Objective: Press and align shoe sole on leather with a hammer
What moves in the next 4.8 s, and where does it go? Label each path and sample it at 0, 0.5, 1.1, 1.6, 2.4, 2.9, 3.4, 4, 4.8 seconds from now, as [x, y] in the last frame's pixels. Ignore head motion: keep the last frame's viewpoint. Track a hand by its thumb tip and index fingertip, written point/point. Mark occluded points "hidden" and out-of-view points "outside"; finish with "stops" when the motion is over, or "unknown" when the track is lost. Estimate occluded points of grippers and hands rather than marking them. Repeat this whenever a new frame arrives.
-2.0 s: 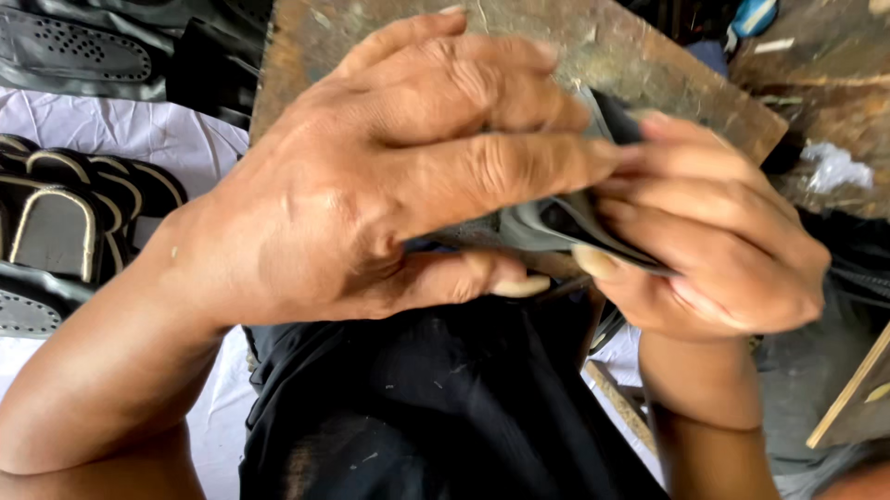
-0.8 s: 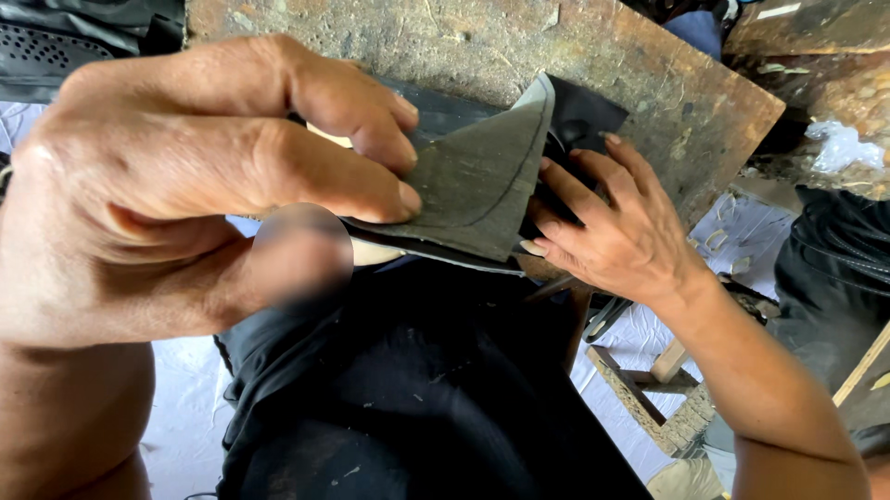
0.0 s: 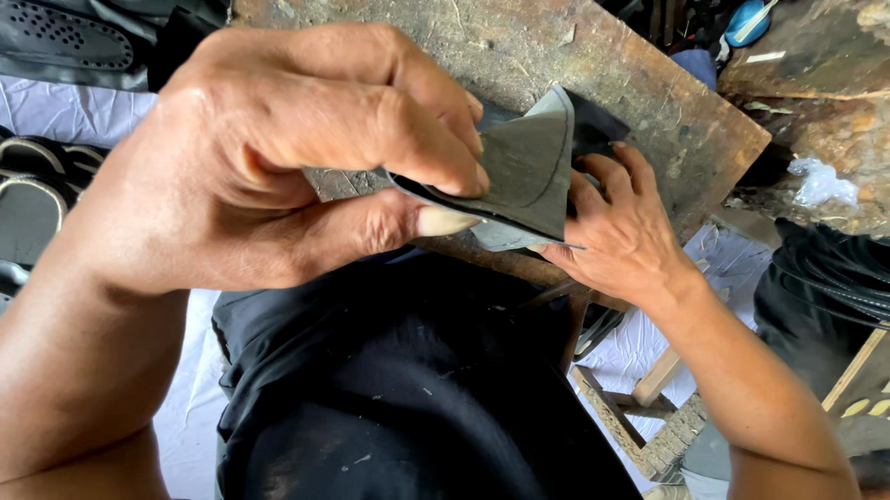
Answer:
black leather sheet with sole: [521, 174] [506, 177] [460, 156] [463, 160] [447, 160] [438, 151] [425, 145] [421, 131] [462, 132]
left hand: [411, 196]/[445, 169] [395, 177]/[435, 155] [313, 142]/[322, 116] [335, 158]/[347, 129] [291, 146]/[289, 124] [272, 126]/[282, 100] [263, 115]/[280, 91] [245, 95]/[257, 66] [282, 91]/[280, 58]
right hand: [535, 241]/[559, 190] [514, 228]/[555, 202] [510, 234]/[507, 180] [499, 232]/[495, 181] [498, 236]/[495, 179] [483, 228]/[476, 173] [478, 212]/[457, 160] [482, 190]/[423, 146] [495, 261]/[482, 199]

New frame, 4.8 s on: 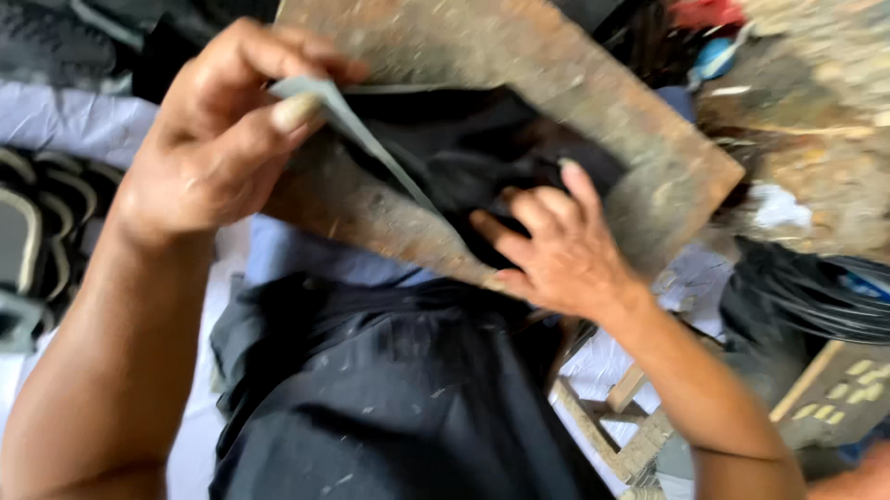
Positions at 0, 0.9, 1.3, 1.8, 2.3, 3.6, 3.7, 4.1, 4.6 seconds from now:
black leather sheet with sole: [466, 156] [470, 163] [471, 171] [478, 177] [443, 172] [465, 180] [464, 175] [455, 170] [439, 162]
left hand: [302, 115]/[303, 84] [297, 112]/[301, 96] [294, 125]/[301, 105] [282, 180]/[297, 160] [275, 176]/[289, 165] [298, 192]/[314, 184] [291, 192]/[312, 186] [291, 184]/[308, 182] [288, 183]/[305, 182]
right hand: [489, 277]/[477, 217] [498, 302]/[492, 233] [462, 277]/[463, 203] [500, 243]/[529, 186] [443, 235]/[483, 167] [465, 223]/[506, 164] [492, 211]/[526, 159] [477, 186]/[523, 150] [399, 200]/[471, 197]

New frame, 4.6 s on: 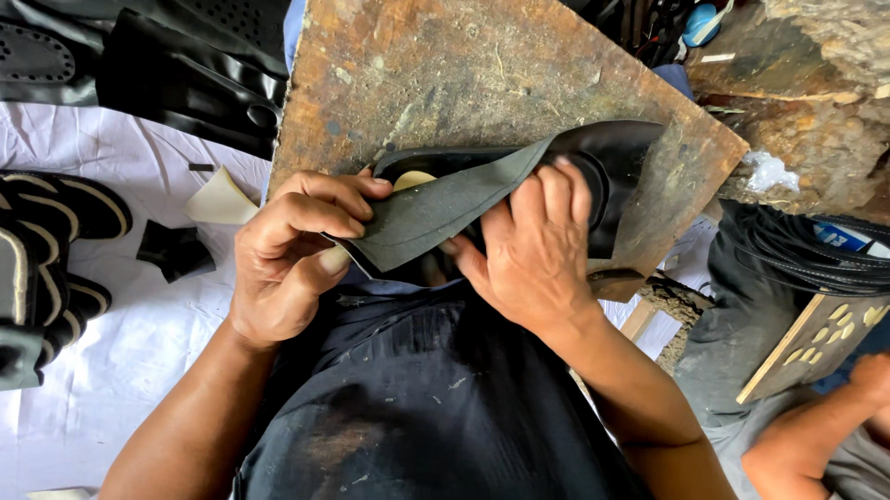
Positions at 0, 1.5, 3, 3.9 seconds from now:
black leather sheet with sole: [480, 201] [495, 214] [498, 209] [507, 207]
left hand: [341, 245]/[356, 240] [383, 233]/[392, 215] [415, 229]/[447, 223] [471, 230]/[503, 242]
right hand: [438, 237]/[505, 223] [498, 261]/[510, 222] [481, 256]/[492, 217] [476, 239]/[543, 248]

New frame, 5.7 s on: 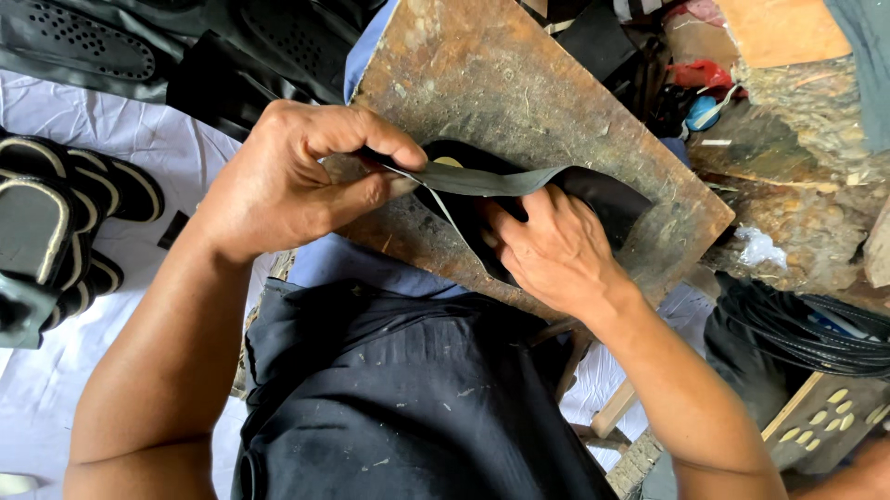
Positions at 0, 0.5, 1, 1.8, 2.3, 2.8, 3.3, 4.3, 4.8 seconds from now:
black leather sheet with sole: [501, 201] [494, 199] [495, 198] [514, 193] [524, 188] [510, 196] [500, 193] [469, 186] [462, 185]
left hand: [408, 182]/[420, 164] [392, 180]/[414, 161] [401, 181]/[415, 165] [391, 182]/[423, 168] [418, 181]/[426, 164] [404, 181]/[413, 179] [395, 183]/[404, 175] [376, 182]/[394, 124] [367, 187]/[383, 112]
right hand: [494, 231]/[480, 198] [485, 222]/[475, 193] [498, 231]/[464, 190] [500, 227]/[453, 182] [499, 222]/[446, 164] [479, 238]/[486, 188] [464, 232]/[474, 190] [444, 225]/[448, 168] [451, 231]/[436, 159]

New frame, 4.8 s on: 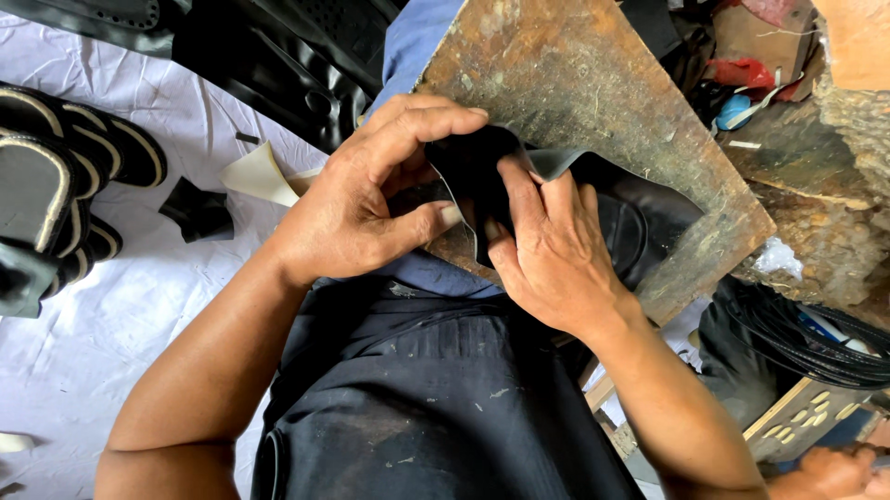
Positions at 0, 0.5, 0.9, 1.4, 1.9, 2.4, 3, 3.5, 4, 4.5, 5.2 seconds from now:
black leather sheet with sole: [542, 201] [525, 191] [523, 187] [528, 189] [506, 197] [532, 204] [584, 236] [600, 246] [591, 241] stops
left hand: [451, 202]/[481, 123] [420, 219]/[463, 100] [426, 212]/[468, 93] [437, 212]/[473, 93] [431, 219]/[458, 107] [431, 225]/[475, 115] [535, 200]/[579, 139] [562, 149]/[544, 196] [562, 190]/[536, 175] [575, 178]/[547, 170] [586, 172]/[556, 163]
right hand: [510, 241]/[504, 164] [507, 225]/[491, 166] [519, 225]/[513, 167] [519, 221]/[502, 162] [512, 216]/[483, 182] [534, 217]/[491, 192] [566, 233]/[567, 212] [562, 236]/[572, 216] [566, 236]/[574, 214] [563, 238]/[574, 209] [560, 235]/[573, 207]

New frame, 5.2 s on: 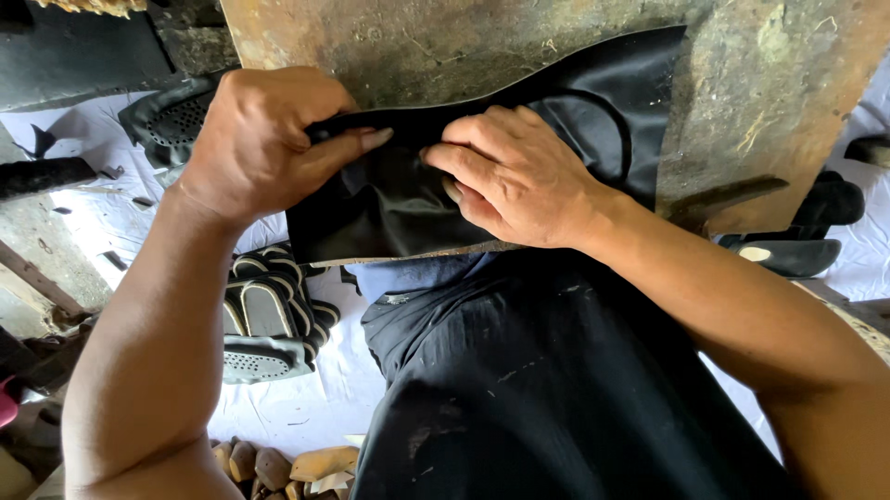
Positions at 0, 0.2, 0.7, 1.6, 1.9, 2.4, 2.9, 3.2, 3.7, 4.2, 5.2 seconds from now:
black leather sheet with sole: [476, 164] [478, 164] [470, 157] [458, 151] [467, 144] [588, 122] [563, 138] [542, 149] [507, 169] [447, 154] [424, 171]
wooden-handled hammer: [695, 211] [695, 211] [695, 211] [695, 211] [695, 211] [703, 241] outside outside [685, 286] [593, 172] [506, 156]
left hand: [387, 125]/[334, 150] [400, 140]/[362, 127] [393, 108]/[310, 125] [347, 91]/[317, 110] [328, 99]/[315, 123] [427, 142]/[429, 124] [418, 153]/[428, 127] [406, 163]/[414, 127] [397, 179]/[415, 144] [377, 175]/[397, 127] [384, 189]/[387, 115]
right hand: [455, 181]/[430, 153] [452, 181]/[430, 154] [452, 178]/[427, 153] [453, 177]/[426, 155] [639, 231]/[626, 210] [689, 277]/[718, 260] outside outside [657, 242]/[616, 238] [540, 104]/[549, 131] [424, 132]/[447, 148]

